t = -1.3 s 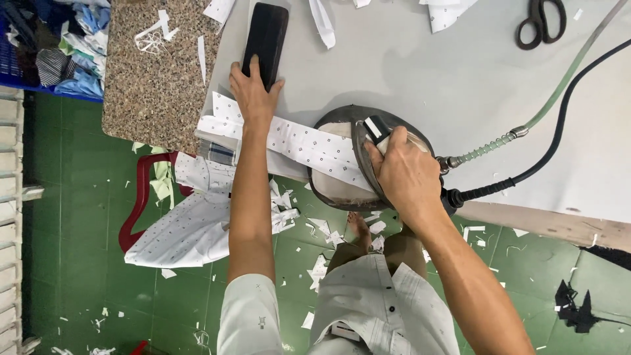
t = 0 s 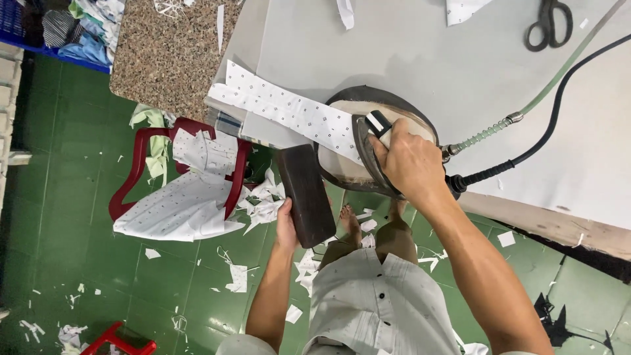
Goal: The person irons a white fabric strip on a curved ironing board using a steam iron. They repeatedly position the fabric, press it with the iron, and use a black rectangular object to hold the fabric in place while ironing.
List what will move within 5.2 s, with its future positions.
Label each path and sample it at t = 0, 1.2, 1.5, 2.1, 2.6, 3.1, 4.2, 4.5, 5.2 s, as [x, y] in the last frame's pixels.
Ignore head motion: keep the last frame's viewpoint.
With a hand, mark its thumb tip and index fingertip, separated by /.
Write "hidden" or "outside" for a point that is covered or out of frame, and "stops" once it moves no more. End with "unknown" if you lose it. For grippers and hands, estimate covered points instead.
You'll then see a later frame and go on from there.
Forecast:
black rectangular block: [307, 195] [390, 141] [390, 143] [390, 143] [307, 69] [314, 30] stops
steam iron: [399, 158] [470, 76] [475, 71] [479, 70] [472, 78] [474, 84] [476, 89] [475, 91] [446, 105]
white patterned fabric strip: [291, 110] [291, 110] [291, 110] [291, 110] [291, 110] [291, 110] [359, 159] [355, 147] [357, 159]
left hand: [298, 186]/[321, 184] [403, 160]/[394, 134] [401, 160]/[394, 134] [402, 159]/[393, 134] [327, 70]/[306, 48] [337, 75]/[330, 45] [425, 195]/[410, 173] [398, 176]/[375, 149] [362, 173]/[365, 151]
right hand: [372, 143]/[398, 144] [441, 56]/[470, 43] [480, 114]/[485, 67] [452, 197]/[448, 182] [446, 64]/[472, 53] [454, 77]/[478, 70] [455, 75]/[479, 59] [457, 71]/[478, 59] [438, 94]/[451, 64]

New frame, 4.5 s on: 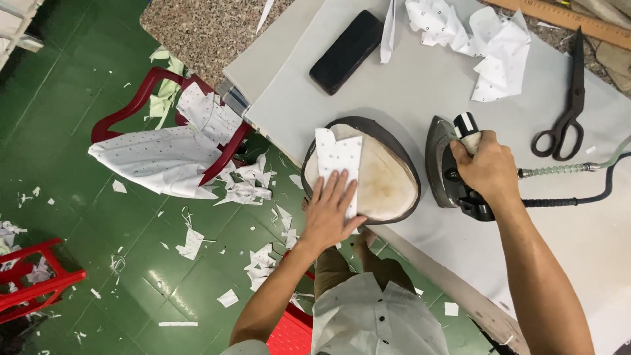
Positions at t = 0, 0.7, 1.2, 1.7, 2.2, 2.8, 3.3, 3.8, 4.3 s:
steam iron: [464, 170] [426, 174] [407, 197] [404, 191] [399, 184] [399, 188] [438, 234] [399, 182] [378, 179]
white patterned fabric strip: [340, 173] [333, 179] [323, 159] [308, 160] [310, 153] [317, 161] [333, 176] [343, 197] [327, 201]
left hand: [366, 216]/[357, 182] [335, 199]/[347, 180] [338, 191]/[348, 181] [337, 188]/[349, 180] [340, 188]/[340, 180] [339, 192]/[334, 185] [326, 198]/[340, 181] [346, 190]/[348, 181] [340, 200]/[337, 172]
right hand: [456, 145]/[480, 142] [423, 162]/[448, 139] [392, 195]/[409, 178] [388, 195]/[405, 178] [383, 190]/[399, 172] [381, 195]/[399, 178] [427, 237]/[443, 220] [383, 160]/[406, 151] [372, 146]/[390, 159]

